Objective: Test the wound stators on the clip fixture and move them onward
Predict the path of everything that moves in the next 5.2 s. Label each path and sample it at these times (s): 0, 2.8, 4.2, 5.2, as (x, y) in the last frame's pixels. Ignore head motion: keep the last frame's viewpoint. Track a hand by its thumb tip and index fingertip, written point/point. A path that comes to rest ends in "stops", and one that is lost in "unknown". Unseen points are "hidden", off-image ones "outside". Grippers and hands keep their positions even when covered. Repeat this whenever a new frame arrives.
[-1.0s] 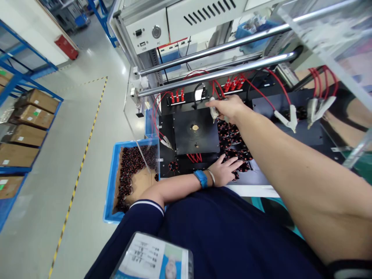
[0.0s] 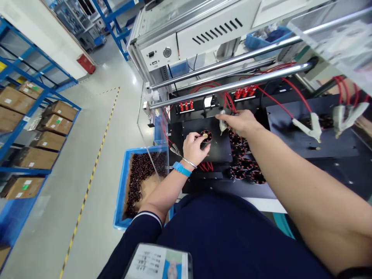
white test clip on red lead: (175, 150) (175, 149) (188, 140) (187, 135)
left hand: (208, 144)/(206, 138) (182, 151)/(177, 150) (191, 135)/(185, 134) (197, 176)/(192, 170)

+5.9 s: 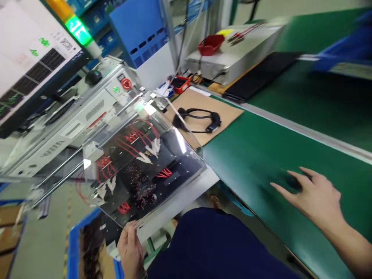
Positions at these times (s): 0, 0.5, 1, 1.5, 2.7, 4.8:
clear acrylic sliding cover: (142, 159) (78, 202) (65, 214) stops
copper-wound stator: (292, 182) hidden hidden hidden (260, 178) (260, 178)
copper-wound stator: (149, 156) (149, 156) (149, 156) (149, 156) (211, 179) hidden
white test clip on red lead: (144, 157) (144, 157) (144, 157) (144, 163) (147, 177) hidden
white test clip on red lead: (153, 149) (153, 149) (153, 149) (156, 147) (157, 138) (148, 148)
white test clip on red lead: (157, 145) (157, 145) (158, 148) (164, 150) (173, 135) (157, 152)
left hand: (130, 225)/(135, 225) (64, 276)/outside (98, 256)/(75, 266) (144, 158)/(143, 160) (218, 182)/(213, 174) (151, 160)/(153, 159)
right hand: (269, 182)/(279, 177) (160, 140)/(165, 142) (154, 134)/(153, 136) (150, 146)/(155, 145) (151, 141)/(164, 134) (144, 145)/(149, 145)

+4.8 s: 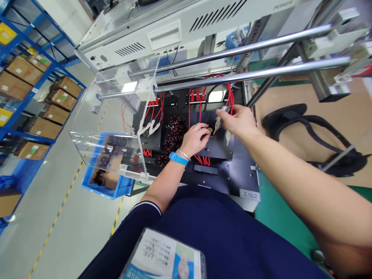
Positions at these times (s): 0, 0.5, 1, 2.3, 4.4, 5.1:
clear acrylic sliding cover: (113, 124) (113, 124) (113, 124) (113, 124) (113, 124) (151, 145)
white test clip on red lead: hidden hidden hidden (194, 145) (198, 130) (198, 130)
left hand: (208, 135)/(211, 136) (209, 134)/(210, 136) (211, 136)/(211, 137) (198, 147)/(190, 138) (193, 148)/(186, 136) (89, 165)/(109, 162)
right hand: (217, 112)/(222, 117) (213, 112)/(218, 117) (239, 109)/(243, 117) (234, 118)/(241, 121) unknown

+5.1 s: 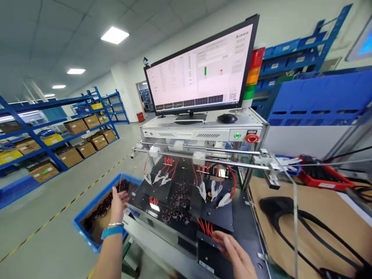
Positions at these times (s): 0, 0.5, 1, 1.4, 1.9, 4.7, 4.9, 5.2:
clear acrylic sliding cover: (166, 190) (173, 157) stops
white test clip on red lead: (158, 177) (158, 177) (158, 177) (158, 177) (159, 177) (157, 172) (150, 167) (149, 167)
white test clip on red lead: (166, 180) (166, 180) (166, 180) (168, 180) (173, 175) (177, 178) (173, 173) (173, 175)
left hand: (117, 188)/(127, 193) (142, 185)/(141, 190) (155, 174)/(153, 174) (150, 176)/(149, 170) (160, 174)/(160, 172) (159, 184)/(163, 184) (161, 185)/(164, 183) (162, 183)/(164, 185)

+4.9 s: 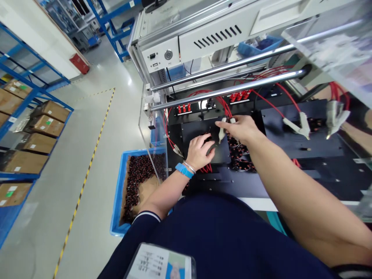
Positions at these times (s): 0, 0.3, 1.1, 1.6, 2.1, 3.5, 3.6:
white test clip on red lead: (177, 150) (177, 150) (177, 150) (177, 150) (176, 150) (185, 144) (185, 143)
white test clip on red lead: (222, 132) (220, 133) (212, 135) stops
white test clip on red lead: (232, 122) (230, 125) (225, 133) (223, 134) stops
left hand: (213, 148)/(214, 143) (213, 145)/(215, 146) (213, 145)/(213, 146) (205, 150)/(202, 142) (182, 146)/(179, 148) (181, 134)/(178, 138) (180, 136)/(175, 139)
right hand: (216, 123)/(224, 124) (214, 127)/(222, 126) (228, 114)/(233, 121) (223, 118)/(226, 123) (209, 146)/(207, 147) (198, 146)/(198, 149) (199, 150)/(196, 150)

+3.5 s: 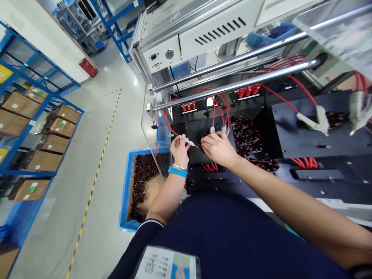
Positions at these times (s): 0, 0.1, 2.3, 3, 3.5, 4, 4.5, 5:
copper-wound stator: (335, 119) (335, 119) (335, 119) (335, 119) (335, 119) outside outside hidden
white test clip on red lead: (189, 143) (190, 141) (232, 134) stops
white test clip on red lead: (317, 121) (317, 121) (317, 121) (322, 122) (339, 139) (368, 143) stops
white test clip on red lead: (357, 110) (357, 110) (357, 110) (354, 118) outside outside outside outside
white test clip on red lead: (365, 116) (365, 116) outside outside outside hidden outside outside
left hand: (186, 133)/(183, 137) (184, 135)/(180, 138) (271, 225)/(240, 252) (322, 106)/(305, 112) (338, 121)/(303, 120) outside outside (346, 178)/(346, 179)
right hand: (204, 144)/(204, 147) (204, 148)/(201, 148) outside/(351, 97) (340, 112)/(347, 103) outside outside outside outside

